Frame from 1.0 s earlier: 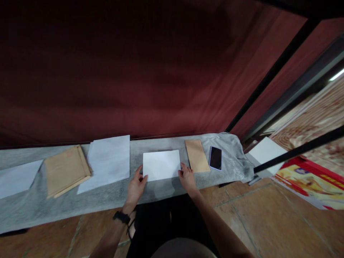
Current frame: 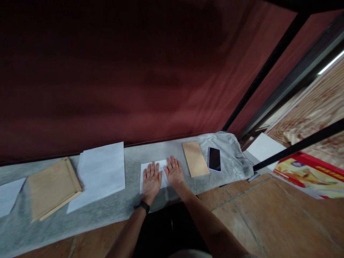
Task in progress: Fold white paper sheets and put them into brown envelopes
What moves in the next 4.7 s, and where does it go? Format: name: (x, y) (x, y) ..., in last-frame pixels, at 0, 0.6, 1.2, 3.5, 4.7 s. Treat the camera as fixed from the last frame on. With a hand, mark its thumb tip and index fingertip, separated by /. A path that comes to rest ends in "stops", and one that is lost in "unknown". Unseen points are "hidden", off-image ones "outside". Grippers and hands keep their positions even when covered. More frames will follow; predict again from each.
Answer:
left hand: (159, 174)/(157, 165) (159, 174)/(158, 165) (157, 174)/(151, 166) (149, 178)/(147, 176) (155, 186)/(150, 181)
right hand: (165, 168)/(168, 160) (161, 170)/(164, 160) (167, 172)/(171, 162) (160, 189)/(163, 173) (175, 169)/(175, 161)

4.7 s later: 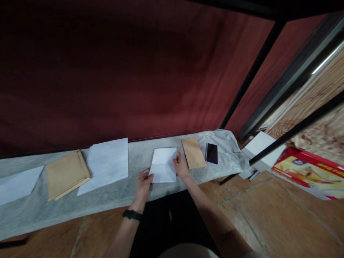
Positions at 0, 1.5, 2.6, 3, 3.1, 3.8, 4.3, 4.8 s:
left hand: (155, 174)/(151, 171) (151, 177)/(157, 172) (155, 182)/(159, 177) (156, 178)/(158, 176) (155, 183)/(159, 179) (155, 187)/(159, 181) (154, 188)/(159, 180) (153, 189)/(159, 178)
right hand: (174, 161)/(174, 154) (175, 183)/(171, 173) (179, 177)/(172, 174) (177, 174)/(173, 173) (178, 176)/(172, 175) (172, 168)/(167, 163) (165, 162)/(163, 154) (154, 167)/(151, 161)

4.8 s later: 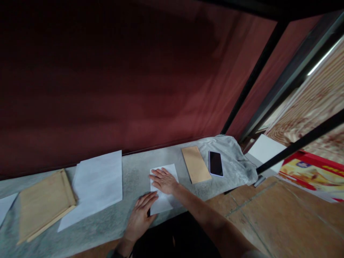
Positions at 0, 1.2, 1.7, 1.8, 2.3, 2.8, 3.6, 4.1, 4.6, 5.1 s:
white paper sheet: (165, 188) (165, 186) (165, 187) (166, 187) (167, 187) (166, 185) (165, 180) stops
left hand: (153, 212)/(159, 197) (171, 200)/(169, 186) (162, 199)/(155, 186) (161, 200)/(153, 186) (163, 207)/(157, 189) (156, 205)/(160, 196) (152, 191)/(153, 191) (152, 187)/(153, 189) (152, 188)/(153, 188) (154, 186)/(154, 181)
right hand: (153, 184)/(149, 177) (174, 195)/(171, 184) (174, 194)/(171, 183) (174, 193)/(171, 183) (179, 211)/(177, 189) (181, 201)/(176, 189) (179, 184)/(177, 185) (178, 181)/(178, 174) (177, 181)/(178, 173) (170, 185)/(172, 175)

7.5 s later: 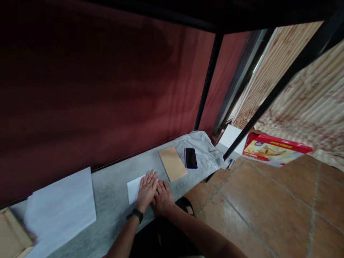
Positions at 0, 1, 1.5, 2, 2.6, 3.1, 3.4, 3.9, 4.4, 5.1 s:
white paper sheet: (141, 188) (143, 188) (141, 169) (144, 187) stops
left hand: (155, 183)/(156, 174) (140, 181)/(138, 181) (138, 172)/(138, 172) (141, 200)/(146, 192) (154, 188)/(154, 177) (142, 191)/(139, 180) (143, 190)/(139, 180) (140, 191)/(134, 182) (144, 196)/(140, 185) (147, 192)/(143, 182)
right hand: (151, 200)/(151, 186) (150, 201)/(151, 186) (158, 193)/(158, 179) (157, 192)/(155, 183) (151, 200)/(149, 190) (150, 195)/(149, 187) (149, 189)/(149, 178) (149, 189)/(151, 176) (149, 189)/(150, 177) (153, 201)/(154, 188)

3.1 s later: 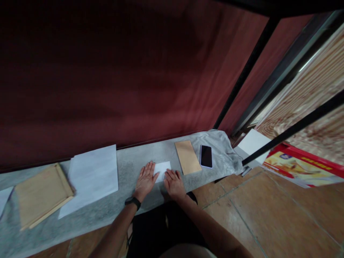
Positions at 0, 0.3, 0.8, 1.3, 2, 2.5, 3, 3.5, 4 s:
white paper sheet: (159, 172) (158, 172) (158, 172) (159, 172) (159, 173) (159, 172) (159, 164) (158, 176) (158, 178)
left hand: (157, 174)/(154, 164) (158, 174)/(155, 164) (155, 174)/(150, 165) (158, 179)/(155, 169) (161, 176)/(158, 167) (159, 168)/(162, 162) (157, 162)/(158, 161) (159, 187)/(164, 181) (159, 188)/(162, 179)
right hand: (164, 180)/(163, 172) (163, 174)/(164, 164) (163, 174)/(166, 163) (163, 174)/(165, 164) (166, 186)/(167, 175) (166, 186)/(167, 175) (174, 182)/(174, 171) (173, 181)/(169, 174) (165, 181)/(164, 172)

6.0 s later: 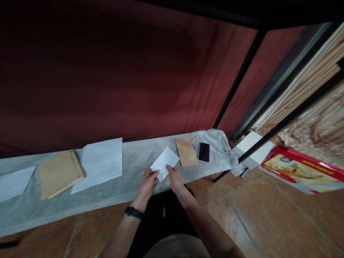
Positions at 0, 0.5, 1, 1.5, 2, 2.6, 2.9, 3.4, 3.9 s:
left hand: (158, 170)/(151, 165) (150, 172)/(151, 160) (163, 174)/(162, 165) (161, 175)/(159, 166) (162, 171)/(160, 163) (160, 173)/(156, 164) stops

